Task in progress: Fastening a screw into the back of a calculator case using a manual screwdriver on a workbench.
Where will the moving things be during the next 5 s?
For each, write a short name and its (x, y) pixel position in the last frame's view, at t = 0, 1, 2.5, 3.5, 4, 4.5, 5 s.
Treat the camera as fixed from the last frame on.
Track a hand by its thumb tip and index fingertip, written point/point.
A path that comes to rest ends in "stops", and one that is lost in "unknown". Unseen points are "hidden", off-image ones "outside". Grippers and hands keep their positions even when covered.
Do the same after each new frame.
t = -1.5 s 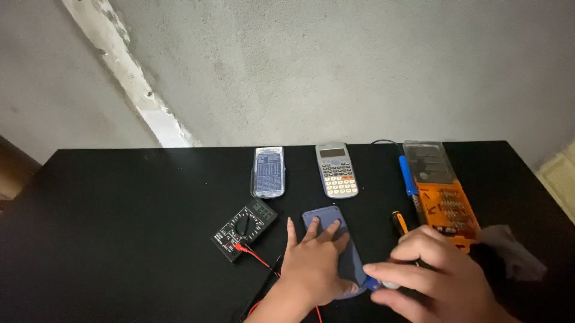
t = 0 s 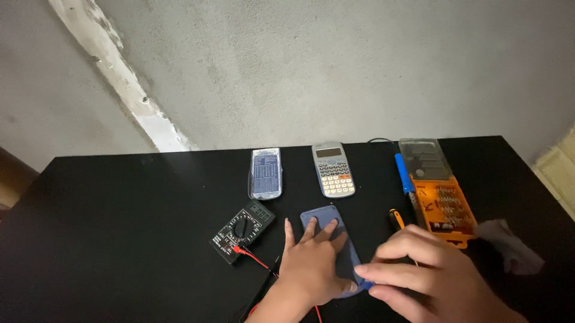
right hand: (369, 287)/(355, 269) (380, 278)/(357, 262) (385, 276)/(353, 250) (368, 287)/(364, 260) (383, 277)/(357, 260) (370, 286)/(352, 259) (366, 284)/(350, 261)

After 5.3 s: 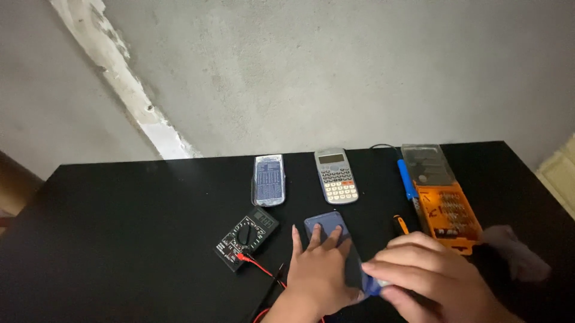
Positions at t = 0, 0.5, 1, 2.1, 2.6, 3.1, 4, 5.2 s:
right hand: (379, 289)/(365, 264) (370, 289)/(366, 267) (384, 293)/(361, 277) (395, 297)/(367, 284) (379, 298)/(359, 275) (370, 294)/(360, 266) (370, 286)/(357, 270) (368, 312)/(356, 273)

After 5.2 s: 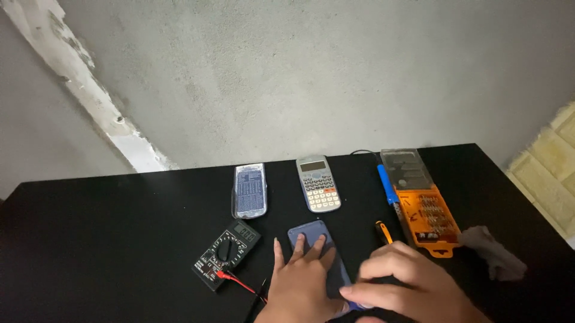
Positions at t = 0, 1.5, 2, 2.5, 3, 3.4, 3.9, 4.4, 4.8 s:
right hand: outside/(340, 287) (365, 299)/(337, 280) (366, 314)/(339, 280) (351, 322)/(343, 293) (361, 310)/(345, 289) (357, 312)/(346, 287) (364, 307)/(341, 285) (353, 304)/(342, 283) (349, 311)/(339, 287)

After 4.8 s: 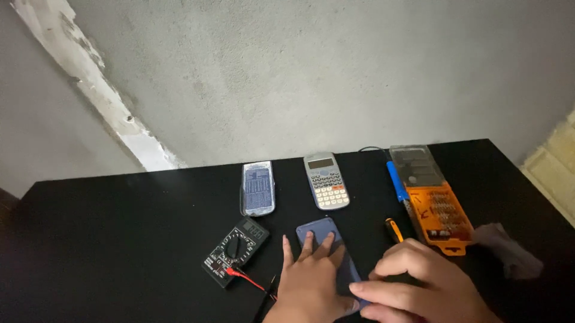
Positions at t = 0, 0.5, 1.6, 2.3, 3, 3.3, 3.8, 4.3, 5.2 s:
right hand: (361, 308)/(351, 283) (373, 300)/(350, 278) (373, 305)/(351, 283) (373, 306)/(353, 286) (380, 301)/(353, 288) (370, 308)/(355, 282) (370, 300)/(353, 282) stops

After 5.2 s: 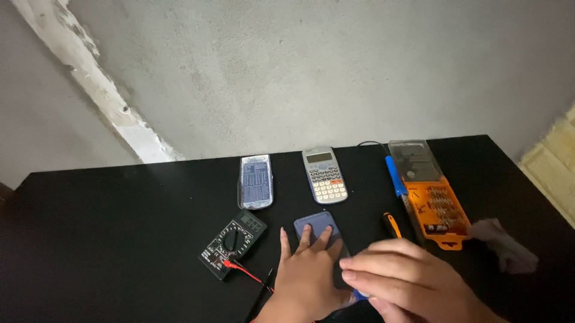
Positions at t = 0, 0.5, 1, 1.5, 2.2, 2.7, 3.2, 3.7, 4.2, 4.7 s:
right hand: (360, 293)/(345, 279) (358, 298)/(349, 280) (365, 297)/(345, 278) (355, 297)/(347, 278) (355, 295)/(349, 278) (367, 303)/(345, 276) (361, 297)/(349, 276) (358, 304)/(348, 280) (366, 303)/(345, 275) (364, 295)/(351, 272)

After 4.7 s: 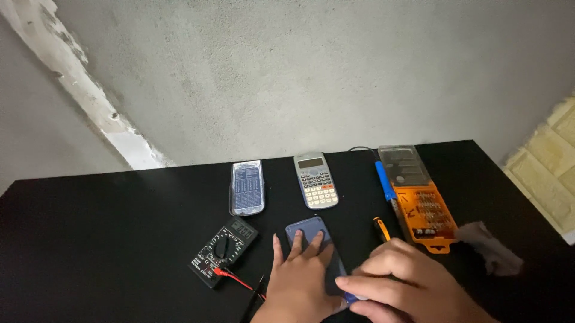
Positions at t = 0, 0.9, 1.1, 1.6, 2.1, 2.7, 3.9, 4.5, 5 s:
blue and gray screwdriver: (353, 297) (352, 291) (367, 285) (407, 251) (424, 235) (423, 236) (427, 241) (435, 216) (460, 192)
silver calculator cover with blue label: (247, 188) (247, 188) (247, 188) (247, 188) (255, 178) (250, 174) (245, 175) (247, 194) (247, 194)
left hand: (345, 300)/(334, 248) (344, 303)/(333, 248) (342, 294)/(329, 241) (271, 188)/(268, 184) (263, 187)/(265, 187) (251, 189)/(262, 197) (262, 184)/(259, 185) (351, 217)/(352, 215) (347, 221)/(346, 211)
right hand: (353, 298)/(340, 276) (357, 302)/(336, 274) (378, 297)/(359, 256) (427, 252)/(406, 213) (455, 238)/(452, 183) (459, 245)/(448, 186) (449, 255)/(435, 199) (463, 215)/(474, 169) (515, 181)/(529, 141)

